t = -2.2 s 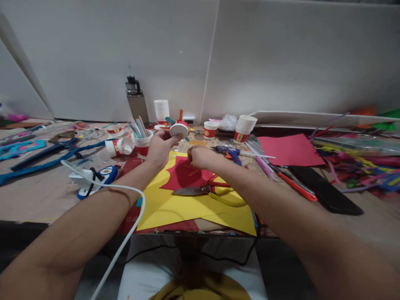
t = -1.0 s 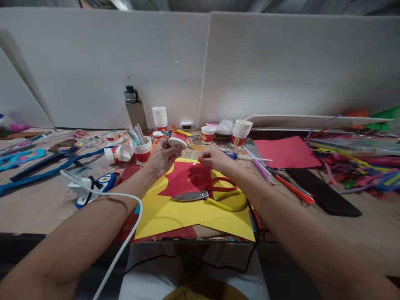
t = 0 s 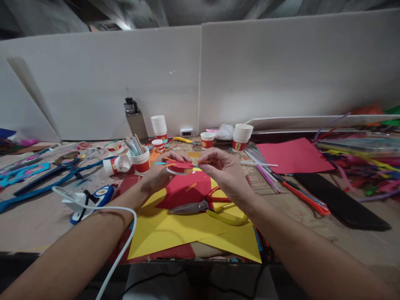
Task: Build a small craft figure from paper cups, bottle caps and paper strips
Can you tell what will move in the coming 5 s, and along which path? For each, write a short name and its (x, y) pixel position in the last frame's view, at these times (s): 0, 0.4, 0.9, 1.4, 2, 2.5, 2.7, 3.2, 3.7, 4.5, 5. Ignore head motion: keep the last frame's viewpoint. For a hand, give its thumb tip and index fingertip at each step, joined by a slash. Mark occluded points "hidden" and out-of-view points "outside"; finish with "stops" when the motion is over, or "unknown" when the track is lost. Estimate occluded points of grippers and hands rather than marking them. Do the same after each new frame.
cut paper cup base with colored strips: (179, 167) (180, 165) (184, 154) (186, 155) (184, 155) (184, 155) (186, 157) (189, 160) (186, 159) (189, 162) (186, 158)
left hand: (184, 167)/(180, 162) (186, 169)/(181, 161) (188, 161)/(186, 158) (190, 161)/(189, 158) (188, 159)/(186, 159) (186, 160)/(185, 161) (189, 161)/(187, 162) (191, 164)/(190, 164) (189, 163)/(187, 163) (191, 166)/(190, 166) (188, 162)/(185, 164)
right hand: (199, 164)/(200, 163) (198, 166)/(198, 164) (195, 164)/(196, 156) (200, 162)/(195, 160) (202, 157)/(203, 157) (208, 150)/(210, 159) (199, 160)/(205, 158) (199, 165)/(205, 159) (203, 159)/(207, 158) (199, 165)/(206, 162) (204, 160)/(209, 159)

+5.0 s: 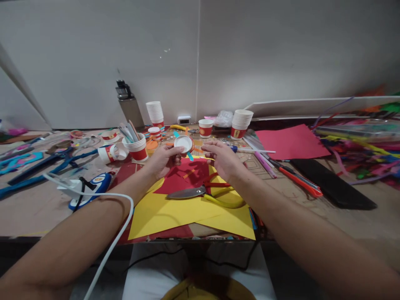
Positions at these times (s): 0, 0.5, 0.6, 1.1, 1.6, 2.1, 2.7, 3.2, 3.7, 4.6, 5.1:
cut paper cup base with colored strips: (184, 144) (185, 146) (186, 146) (187, 147) (187, 147) (183, 151) (186, 156) (186, 155) (185, 142) (178, 138) (175, 141)
blue hot glue gun: (233, 149) (233, 149) (233, 149) (233, 149) (233, 149) (233, 149) (233, 149) (233, 149) (233, 149) (233, 149) (221, 149)
left hand: (186, 148)/(183, 150) (187, 150)/(185, 150) (188, 150)/(185, 151) (189, 151)/(186, 152) (188, 150)/(185, 152) (184, 152)/(186, 148) (181, 152)/(187, 150) (183, 153)/(186, 150) (186, 145)/(181, 146) (176, 139)/(173, 140) (179, 146)/(175, 137)
right hand: (203, 146)/(208, 144) (200, 145)/(205, 146) (200, 146)/(204, 146) (200, 145)/(203, 146) (198, 151)/(203, 146) (205, 144)/(207, 144) (201, 148)/(193, 151) (203, 148)/(196, 148) (207, 141)/(202, 145) (200, 151)/(201, 154) (225, 147)/(233, 149)

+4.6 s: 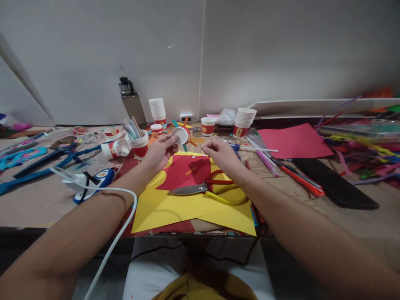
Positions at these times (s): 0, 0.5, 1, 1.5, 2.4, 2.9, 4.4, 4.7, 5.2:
cut paper cup base with colored strips: (181, 135) (178, 138) (187, 150) (183, 148) (183, 148) (183, 149) (184, 151) (184, 152) (186, 155)
blue hot glue gun: (234, 148) (224, 147) (227, 145) (228, 124) (219, 128) (217, 131) (215, 133) (215, 134) (214, 136)
left hand: (179, 136)/(176, 136) (182, 143)/(178, 134) (185, 151)/(183, 142) (179, 150)/(179, 140) (176, 151)/(178, 139) (179, 152)/(179, 140) (180, 151)/(180, 142) (182, 152)/(182, 143) (180, 154)/(183, 147)
right hand: (202, 148)/(203, 152) (227, 145)/(236, 147) (226, 153)/(228, 151) (228, 140)/(226, 131) (222, 144)/(223, 138) (220, 145)/(219, 141) (219, 147)/(219, 143) (218, 148)/(216, 142) (218, 148)/(212, 134)

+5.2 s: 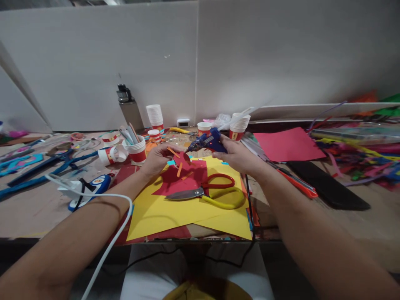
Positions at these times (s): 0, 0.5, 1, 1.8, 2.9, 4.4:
cut paper cup base with colored strips: (182, 160) (182, 157) (177, 148) (173, 146) (186, 161) (186, 163)
blue hot glue gun: (209, 141) (217, 139) (214, 151) (223, 151) stops
orange paper strip: (186, 177) (186, 177) (186, 177) (187, 173) (192, 152) (192, 154)
left hand: (176, 159)/(179, 152) (177, 158)/(179, 149) (177, 151)/(173, 143) (174, 149)/(171, 140) (185, 160)/(184, 153) (187, 163)/(186, 154)
right hand: (213, 153)/(208, 139) (219, 149)/(218, 148) (217, 151)/(219, 150) (194, 174)/(188, 171) (194, 151)/(199, 151) (191, 154)/(196, 155)

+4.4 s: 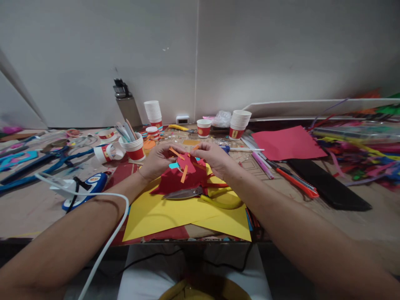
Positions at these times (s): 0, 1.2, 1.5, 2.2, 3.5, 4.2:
cut paper cup base with colored strips: (184, 162) (187, 144) (189, 147) (189, 148) (184, 138) (180, 134)
left hand: (186, 162)/(184, 153) (184, 149)/(182, 148) (186, 151)/(186, 149) (184, 147)/(182, 150) (179, 143)/(179, 147) (177, 140)/(176, 144)
right hand: (190, 153)/(195, 153) (196, 140)/(195, 147) (195, 140)/(191, 144) (192, 144)/(195, 152) (186, 152)/(184, 150) (190, 152)/(189, 147)

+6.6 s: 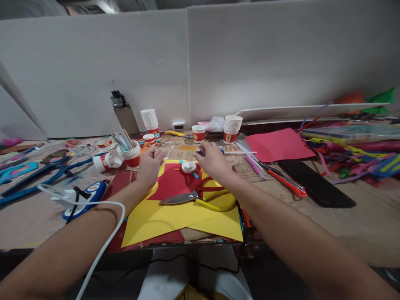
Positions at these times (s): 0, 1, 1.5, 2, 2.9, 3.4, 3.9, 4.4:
left hand: (168, 150)/(156, 159) (180, 158)/(183, 159) (182, 161)/(182, 158) (180, 161)/(182, 162) (181, 166)/(169, 179) (164, 149)/(159, 169) (194, 201)/(180, 204) (198, 216)/(192, 212)
right hand: (194, 154)/(198, 152) (185, 161)/(177, 165) (183, 163)/(180, 163) (184, 160)/(180, 163) (184, 153)/(184, 162) (190, 126)/(185, 129) (155, 130)/(153, 132) (116, 130)/(118, 130)

